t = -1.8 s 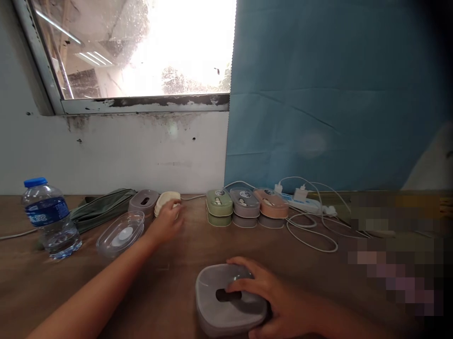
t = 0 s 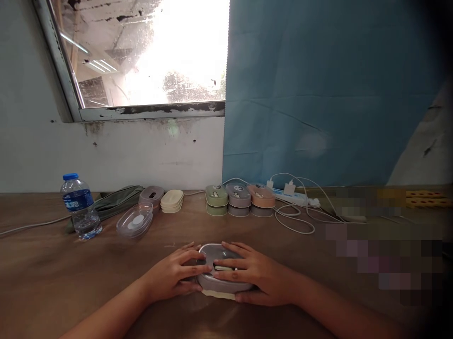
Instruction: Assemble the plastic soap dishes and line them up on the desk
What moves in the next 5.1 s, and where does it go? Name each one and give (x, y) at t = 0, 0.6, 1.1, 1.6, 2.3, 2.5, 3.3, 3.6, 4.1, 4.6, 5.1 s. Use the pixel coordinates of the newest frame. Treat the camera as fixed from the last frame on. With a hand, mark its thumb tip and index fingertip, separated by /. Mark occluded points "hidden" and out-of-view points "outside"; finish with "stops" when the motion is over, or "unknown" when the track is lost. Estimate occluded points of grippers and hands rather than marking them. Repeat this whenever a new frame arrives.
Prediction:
gray-purple slotted soap tray: (220, 267) (222, 272) (224, 271) (226, 275) (225, 280) (220, 271) (199, 240) (194, 205) (196, 201) stops
cream soap dish base: (220, 289) (223, 284) (224, 276) (226, 278) (226, 287) (220, 276) (198, 246) (197, 226) (196, 206) stops
clear plastic lid: (134, 220) (134, 220) (139, 220) (217, 251) (223, 272) (220, 263) (199, 236) (194, 201) (196, 197) stops
cream soap dish base: (172, 198) (172, 198) (172, 198) (172, 198) (172, 198) (172, 198) (175, 195) (174, 195) (195, 240) (219, 259) (222, 263)
gray-purple slotted soap tray: (151, 195) (151, 195) (151, 195) (151, 195) (151, 195) (151, 195) (151, 195) (151, 195) (151, 195) (155, 194) (203, 213)
left hand: (200, 291)/(213, 269) (201, 294)/(213, 283) (146, 219)/(145, 221) (196, 220)/(198, 231) (203, 304)/(209, 252) (199, 296)/(205, 243) (177, 211)/(180, 200) (177, 202)/(175, 201) (172, 262)/(189, 265) (162, 200)/(163, 198) (187, 228)/(194, 218)
right hand: (239, 303)/(214, 277) (240, 305)/(215, 284) (244, 294)/(224, 265) (235, 275)/(215, 244) (250, 318)/(216, 274) (237, 307)/(214, 258) (206, 267)/(195, 234) (184, 214)/(184, 204) (230, 256)/(214, 237) (244, 282)/(234, 283) (253, 270)/(242, 231)

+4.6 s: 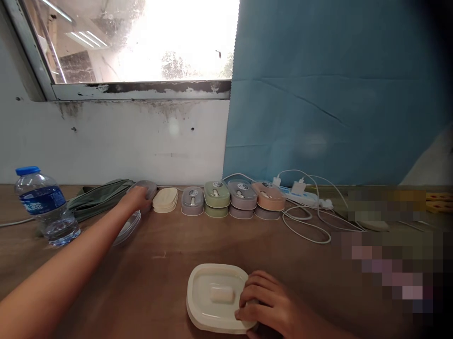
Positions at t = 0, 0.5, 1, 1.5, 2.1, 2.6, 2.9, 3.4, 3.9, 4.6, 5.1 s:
cream soap dish base: (222, 297) (225, 300) (223, 303) (223, 306) (223, 306) (223, 306) (223, 310) (220, 314) (225, 330) (182, 198) hidden
gray-purple slotted soap tray: (144, 191) (201, 224) (224, 300) (223, 301) (223, 301) (222, 300) (222, 302) (219, 304) (225, 319) (182, 194) (195, 194)
clear plastic lid: (127, 227) (127, 227) (127, 227) (148, 232) (186, 241) (219, 281) (219, 286) (216, 289) (223, 309) (180, 190) (195, 189)
left hand: (152, 199)/(153, 196) (179, 245)/(189, 231) (201, 331)/(223, 316) unknown
right hand: (255, 327)/(241, 328) (268, 308)/(254, 257) (262, 337)/(234, 307) (267, 324)/(248, 283) (263, 318)/(249, 286) (240, 328)/(213, 281) outside/(209, 288) outside/(204, 293) outside/(219, 274) (259, 272)/(243, 243) (252, 268)/(244, 270)

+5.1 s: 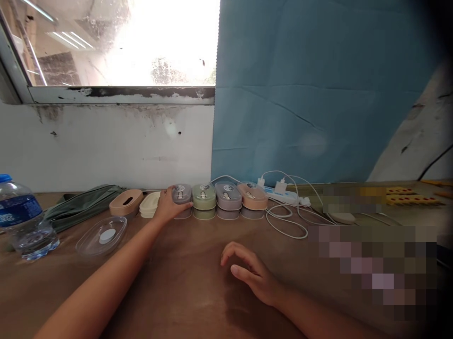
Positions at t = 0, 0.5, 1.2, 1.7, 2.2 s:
cream soap dish base: (151, 202) (156, 200) (197, 277) (203, 296) (203, 301)
peach slotted soap tray: (127, 202) (127, 202) (127, 202) (130, 200) (121, 181)
left hand: (188, 201)/(174, 186) (160, 208)/(157, 207) (166, 298)/(176, 305) (137, 203)/(136, 201) (123, 195)/(123, 190)
right hand: (232, 266)/(226, 269) (231, 253)/(229, 258) (242, 242)/(236, 240) (228, 301)/(213, 289) outside/(205, 266)

